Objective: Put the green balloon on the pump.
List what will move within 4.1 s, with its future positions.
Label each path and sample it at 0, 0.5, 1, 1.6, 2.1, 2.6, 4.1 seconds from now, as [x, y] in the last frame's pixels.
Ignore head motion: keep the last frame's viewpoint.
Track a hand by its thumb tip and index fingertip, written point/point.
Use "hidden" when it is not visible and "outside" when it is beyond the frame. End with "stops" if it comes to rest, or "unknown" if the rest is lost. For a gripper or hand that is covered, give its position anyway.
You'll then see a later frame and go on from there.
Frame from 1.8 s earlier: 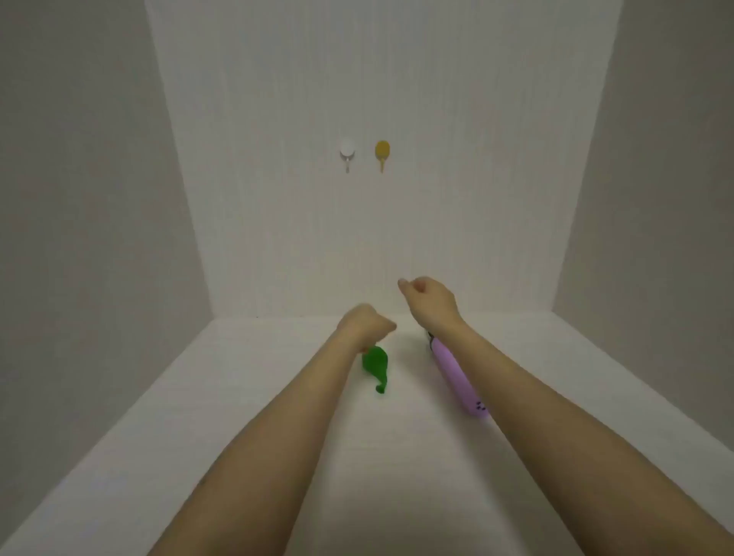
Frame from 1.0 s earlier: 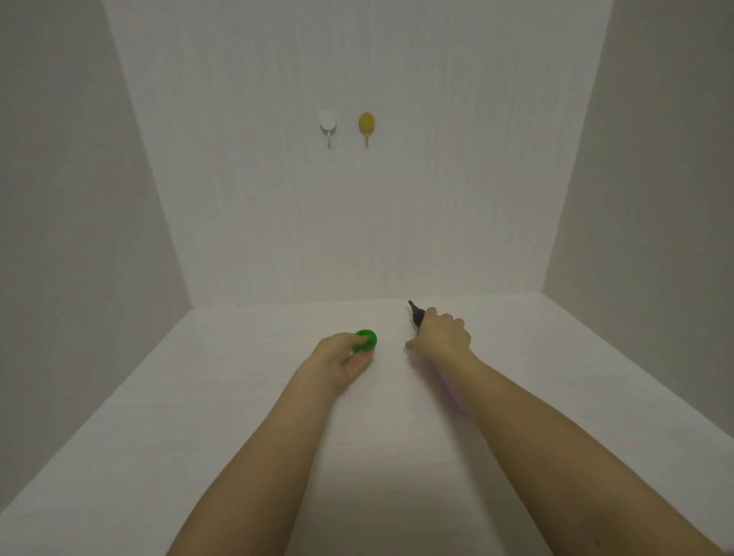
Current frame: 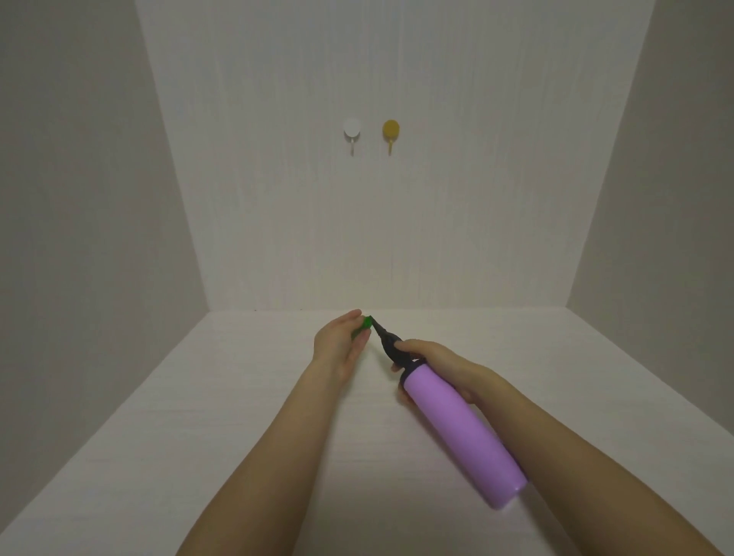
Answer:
green balloon: [362, 327] [355, 321] [367, 344] [376, 329] [380, 329] [384, 334] [379, 340]
purple hand pump with black nozzle: [448, 420] [457, 429] [454, 433] [454, 438] [460, 438] [462, 443] [457, 450]
left hand: [365, 324]/[364, 315] [357, 313]/[357, 310] [368, 321]/[368, 314] [376, 328]/[374, 328] [385, 336]/[385, 336] [385, 345]/[385, 346] [390, 340]/[411, 354]
right hand: [394, 348]/[393, 369] [397, 349]/[393, 364] [394, 349]/[389, 367] [392, 354]/[388, 336] [398, 354]/[393, 339] [396, 361]/[394, 346] [392, 366]/[390, 350]

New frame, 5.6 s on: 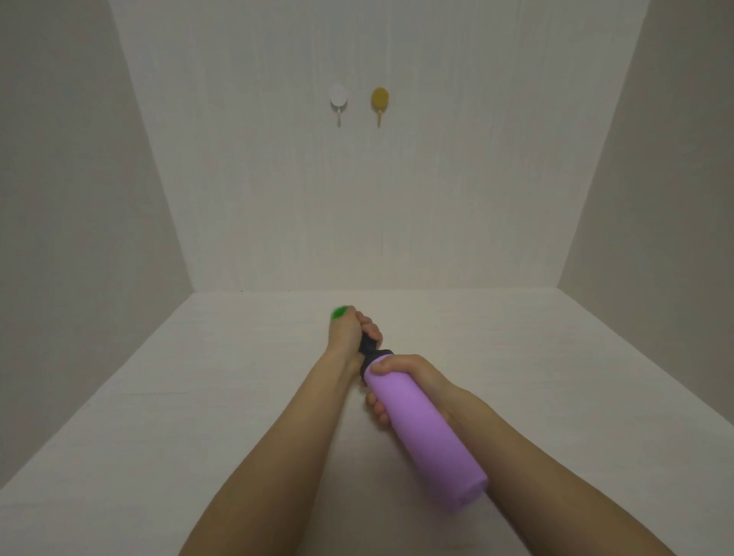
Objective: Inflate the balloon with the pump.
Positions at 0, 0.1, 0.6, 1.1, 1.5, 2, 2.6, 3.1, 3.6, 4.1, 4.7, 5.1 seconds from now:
green balloon: [339, 312] [346, 311] [337, 312] [323, 293] [321, 297] [326, 294] [329, 281] [334, 301] [319, 298] [297, 278] [323, 283] [298, 294]
purple hand pump with black nozzle: [417, 418] [415, 419] [417, 420] [416, 428] [409, 423] [408, 419] [412, 420] [417, 423] [419, 433] [422, 431] [395, 422] [421, 427]
left hand: [358, 317]/[357, 319] [358, 317]/[359, 321] [354, 318]/[353, 320] [339, 306]/[337, 306] [343, 316]/[340, 317] [348, 313]/[345, 314] [348, 302]/[346, 303] [355, 309]/[356, 316] [346, 317]/[343, 317] [328, 295]/[324, 292] [345, 304]/[347, 309] [325, 301]/[321, 297]
right hand: [367, 376]/[366, 393] [366, 375]/[365, 393] [366, 375]/[362, 398] [366, 384]/[359, 404] [361, 382]/[358, 405] [360, 377]/[356, 398] [365, 376]/[360, 395] [369, 377]/[362, 398] [368, 392]/[364, 411] [380, 391]/[364, 413] [354, 360]/[351, 384] [375, 397]/[363, 414]

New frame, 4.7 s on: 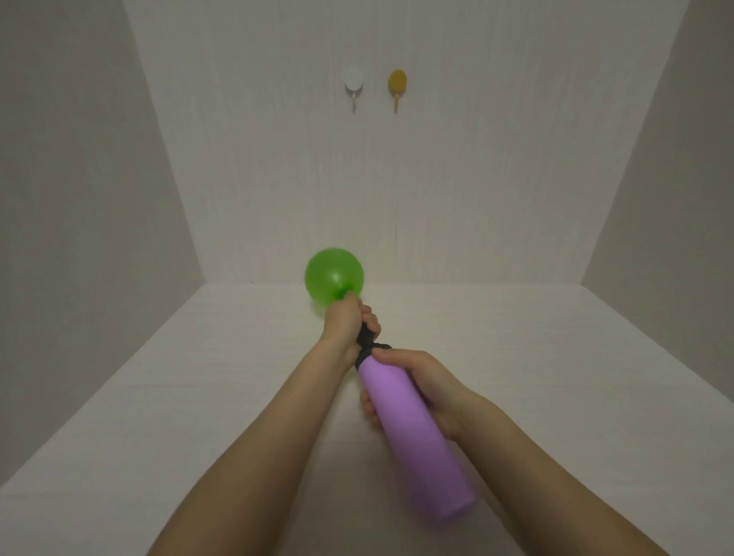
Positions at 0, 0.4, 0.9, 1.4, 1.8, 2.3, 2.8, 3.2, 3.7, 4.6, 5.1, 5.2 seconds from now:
green balloon: [334, 276] [307, 287] [297, 269] [328, 274] [354, 286] [352, 280] [354, 277] [320, 283] [327, 276] [289, 280] [299, 269] [310, 273]
purple hand pump with black nozzle: [407, 424] [434, 430] [433, 435] [432, 423] [444, 423] [435, 423] [424, 423] [424, 429] [427, 431] [437, 431] [435, 433] [434, 427]
left hand: [356, 298]/[359, 304] [335, 296]/[332, 291] [332, 294]/[326, 291] [345, 293]/[342, 291] [376, 302]/[377, 310] [372, 303]/[371, 310] [363, 303]/[365, 310] [352, 304]/[353, 309] [358, 302]/[358, 307] [352, 293]/[350, 293] [352, 290]/[352, 293] [366, 296]/[369, 305]
right hand: [365, 359]/[361, 383] [387, 398]/[374, 415] [387, 405]/[371, 418] [387, 390]/[368, 403] [396, 377]/[381, 395] [390, 380]/[375, 398] [380, 378]/[369, 398] [379, 386]/[369, 408] [385, 383]/[373, 405] [400, 394]/[376, 413] [397, 397]/[375, 413] [390, 390]/[375, 403]

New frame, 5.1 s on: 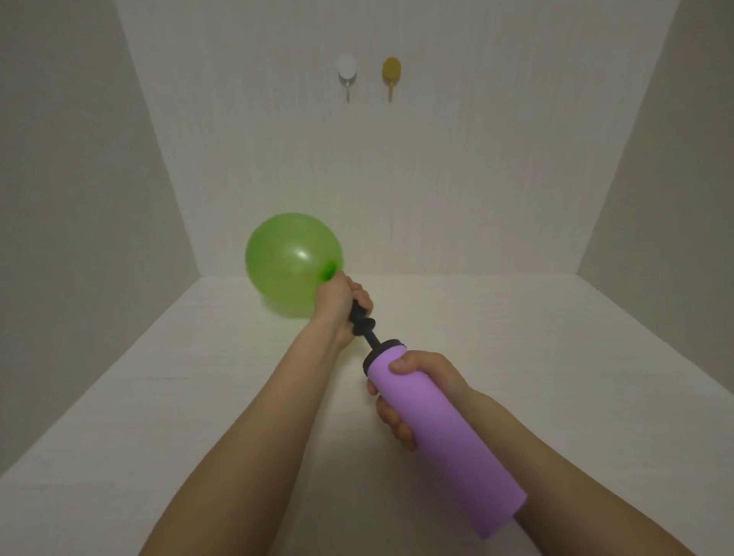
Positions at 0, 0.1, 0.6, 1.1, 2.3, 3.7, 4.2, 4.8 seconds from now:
green balloon: [294, 260] [305, 264] [290, 263] [298, 277] [305, 259] [307, 258] [303, 258] [304, 264]
left hand: [347, 281]/[348, 284] [362, 287]/[364, 295] [352, 293]/[353, 301] [352, 300]/[353, 307] [336, 302]/[333, 295] [332, 308]/[331, 301] [326, 313]/[325, 307] [342, 318]/[342, 316]
right hand: [392, 384]/[372, 402] [386, 378]/[371, 392] [371, 374]/[366, 401] [368, 374]/[365, 400] [382, 385]/[376, 417] [379, 387]/[377, 418] [374, 395]/[374, 426] [365, 387]/[372, 417]

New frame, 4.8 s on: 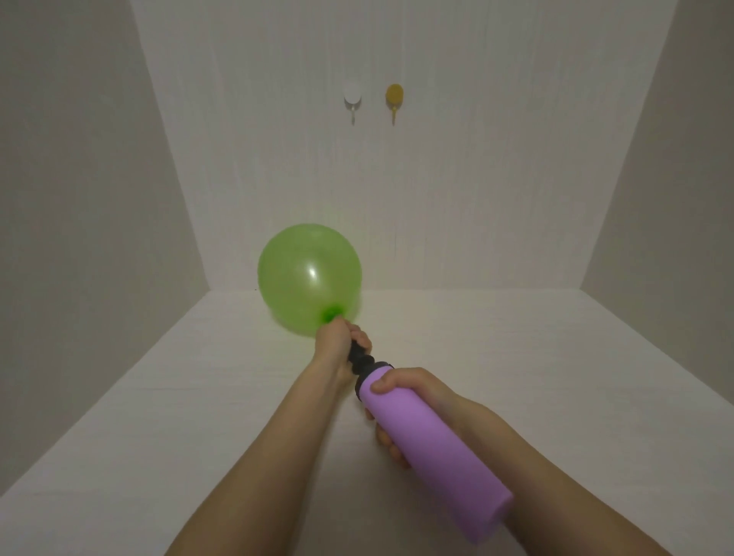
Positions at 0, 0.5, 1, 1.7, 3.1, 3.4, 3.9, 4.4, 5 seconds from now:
green balloon: [310, 277] [319, 278] [317, 277] [274, 270] [306, 269] [318, 269] [314, 268] [313, 272] [319, 270]
left hand: [347, 330]/[346, 328] [353, 332]/[354, 333] [352, 332]/[355, 334] [324, 324]/[323, 317] [329, 322]/[330, 316] [349, 318]/[349, 314] [337, 321]/[336, 318] [343, 324]/[345, 323] [343, 315]/[348, 326]

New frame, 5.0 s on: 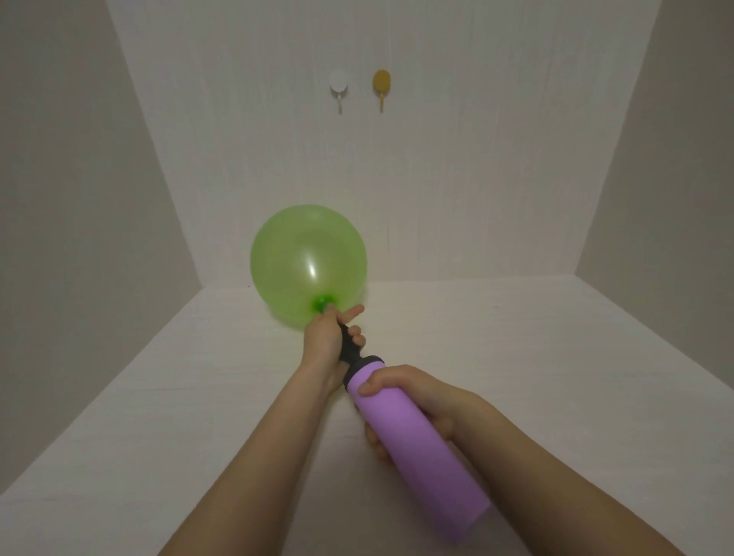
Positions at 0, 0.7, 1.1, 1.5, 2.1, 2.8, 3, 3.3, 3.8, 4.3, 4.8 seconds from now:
green balloon: [309, 265] [301, 264] [291, 267] [271, 265] [293, 266] [297, 255] [232, 263] [247, 230] [267, 225] [250, 238] [245, 242]
purple hand pump with black nozzle: [408, 438] [396, 432] [407, 439] [416, 442] [416, 439] [422, 434] [423, 436] [420, 428] [424, 428] [421, 431] [424, 434]
left hand: [335, 309]/[340, 321] [334, 324]/[339, 321] [329, 327]/[335, 330] [306, 320]/[308, 315] [326, 330]/[329, 330] [331, 324]/[332, 320] [323, 318]/[325, 317] [323, 313]/[325, 308] [327, 316]/[330, 309] [321, 313]/[324, 306] [319, 311]/[321, 303]
right hand: [358, 396]/[365, 428] [341, 405]/[349, 406] [356, 404]/[352, 422] [354, 407]/[359, 429] [352, 406]/[361, 422] [361, 399]/[366, 419] [362, 403]/[365, 421] [359, 393]/[362, 412] [365, 390]/[366, 410] [362, 395]/[363, 414] [366, 398]/[367, 417]

